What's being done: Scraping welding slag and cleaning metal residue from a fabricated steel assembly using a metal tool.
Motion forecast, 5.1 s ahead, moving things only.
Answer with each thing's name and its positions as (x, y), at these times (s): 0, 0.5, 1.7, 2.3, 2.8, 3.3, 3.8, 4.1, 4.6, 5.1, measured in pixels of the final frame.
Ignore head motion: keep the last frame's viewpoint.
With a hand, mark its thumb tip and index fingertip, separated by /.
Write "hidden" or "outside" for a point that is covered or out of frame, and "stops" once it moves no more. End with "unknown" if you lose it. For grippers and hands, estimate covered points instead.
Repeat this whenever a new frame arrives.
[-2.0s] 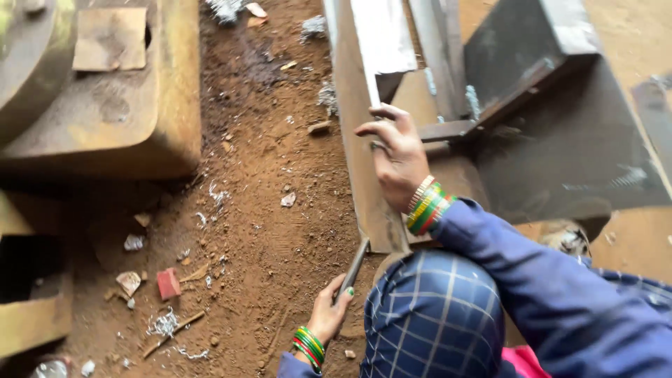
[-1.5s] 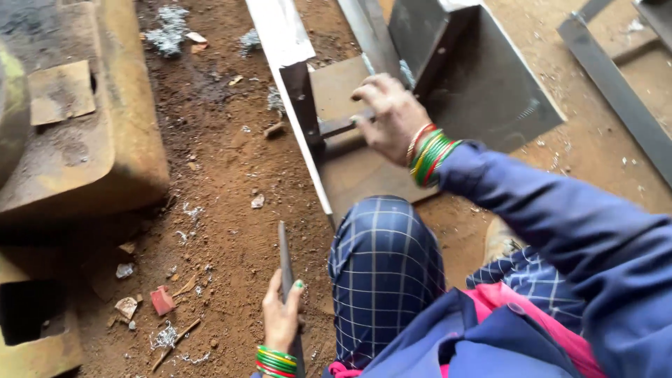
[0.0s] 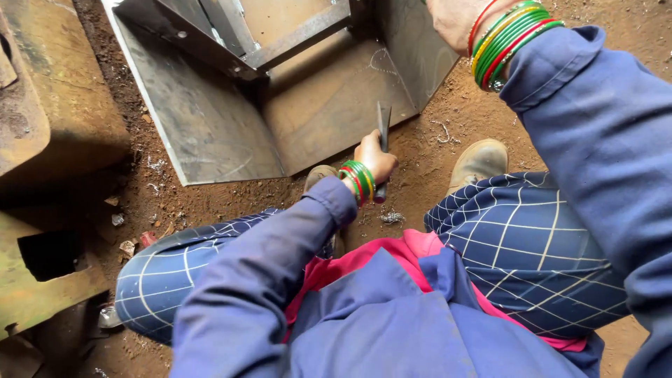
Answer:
grey steel chisel: (382, 149) (411, 153) (404, 129) (385, 109) (374, 104) (356, 87) (349, 88) (349, 88) (386, 127) (385, 104)
left hand: (395, 161)/(387, 145) (419, 165)/(418, 165) (414, 146)/(408, 137) (397, 120)/(383, 110) (387, 118)/(373, 113) (366, 100)/(356, 97) (362, 102)/(354, 96) (359, 105)/(350, 97) (393, 149)/(382, 141) (391, 128)/(384, 121)

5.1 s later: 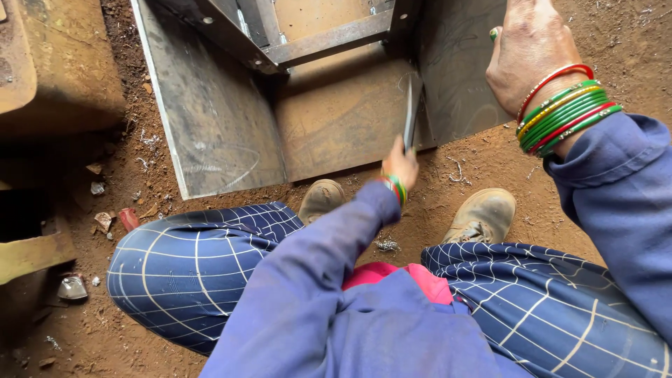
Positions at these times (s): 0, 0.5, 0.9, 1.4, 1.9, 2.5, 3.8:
grey steel chisel: (410, 124) (413, 129) (414, 127) (405, 122) (402, 117) (420, 136) (396, 150)
left hand: (411, 152)/(404, 141) (405, 159)/(399, 135) (402, 160)/(400, 135) (395, 149)/(396, 127) (393, 146)/(388, 124) (407, 169)/(408, 142) (399, 160)/(392, 146)
right hand: (492, 35)/(512, 3) (500, 34)/outside (498, 33)/outside (497, 31)/outside (494, 32)/outside (504, 24)/(515, 3) (512, 19)/outside

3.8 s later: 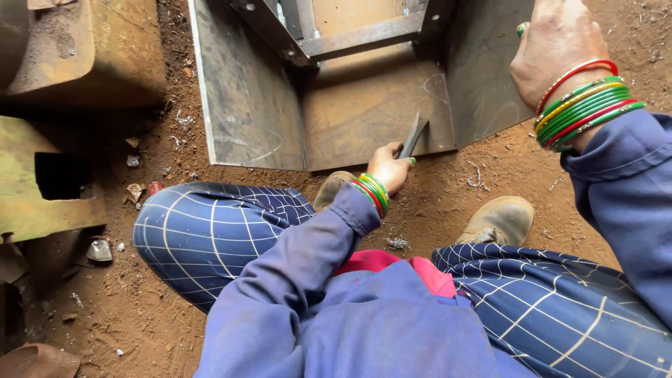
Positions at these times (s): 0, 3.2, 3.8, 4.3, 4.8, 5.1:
grey steel chisel: (408, 149) hidden (396, 112) (382, 103) (382, 86) (349, 62)
left hand: (410, 159)/(405, 146) (407, 92)/(411, 91) (398, 99)/(408, 90) (380, 99)/(384, 95) (367, 97)/(372, 95) (347, 96)/(343, 74)

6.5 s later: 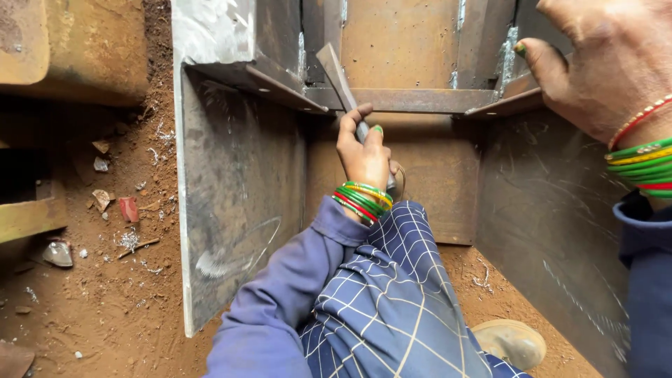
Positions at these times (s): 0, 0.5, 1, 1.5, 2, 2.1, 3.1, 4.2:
grey steel chisel: (355, 118) (371, 97) (428, 113) (419, 111) (418, 48) (411, 57) (417, 54) (435, 10)
left hand: (376, 127)/(367, 105) (380, 119)/(376, 86) (427, 131)/(430, 97) (403, 125)/(421, 102) (417, 7)/(419, 21) (400, 7)/(402, 26) (408, 2)/(405, 21) outside
right hand: (534, 48)/(553, 27) (529, 51)/(546, 25) (521, 70)/(534, 40) (524, 85)/(531, 56) (518, 72)/(526, 42) (522, 72)/(527, 41) (528, 62)/(537, 45) (524, 72)/(530, 54)

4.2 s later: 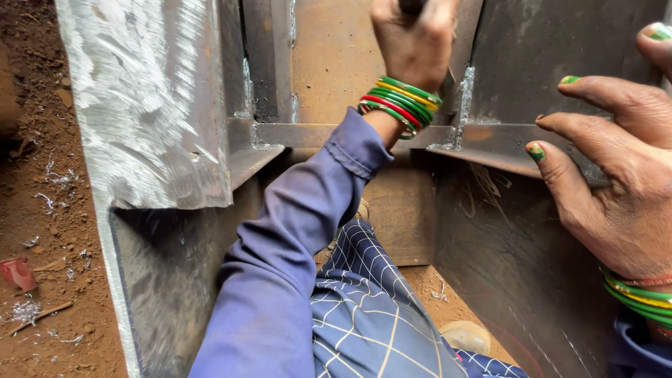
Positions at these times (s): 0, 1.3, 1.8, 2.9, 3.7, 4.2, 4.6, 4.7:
grey steel chisel: (428, 42) (435, 97) (427, 100) (456, 95) (410, 83) (428, 77) (421, 4) (420, 25)
left hand: outside/(448, 19) (489, 39)/(467, 109) (481, 54)/(461, 115) (461, 150)/(482, 59) (434, 92)/(414, 60) (445, 76)/(436, 75) (430, 1)/outside (429, 17)/(413, 10)
right hand: (545, 151)/(556, 135) (555, 140)/(555, 120) (555, 136)/(551, 120) (562, 120)/(555, 102) (561, 112)/(557, 99) (572, 91)/(566, 76) unknown

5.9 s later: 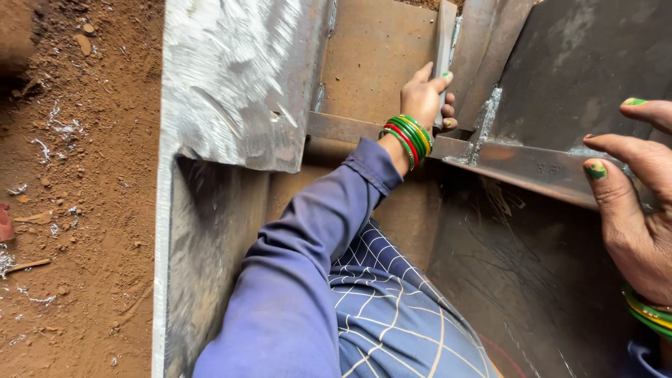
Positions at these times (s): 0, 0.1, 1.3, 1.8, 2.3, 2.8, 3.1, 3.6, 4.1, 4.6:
grey steel chisel: (442, 65) (441, 83) (427, 123) (409, 134) (380, 152) (359, 135) (363, 130) (359, 126) (357, 133) (345, 134)
left hand: (451, 81)/(439, 64) (453, 96)/(437, 80) (443, 130)/(425, 125) (422, 140)/(405, 136) (383, 153)/(382, 160) (365, 137)/(364, 138) (371, 127)/(370, 137) (365, 129)/(363, 139) (364, 146)/(360, 153) (352, 148)/(350, 154)
right hand: (597, 161)/(600, 152) (593, 161)/(598, 152) (606, 174)/(609, 161) (593, 178)/(602, 170) (586, 178)/(594, 174) (599, 186)/(596, 178) (590, 194)/(587, 189) (562, 221)/(603, 177) (531, 308)/(655, 283) outside

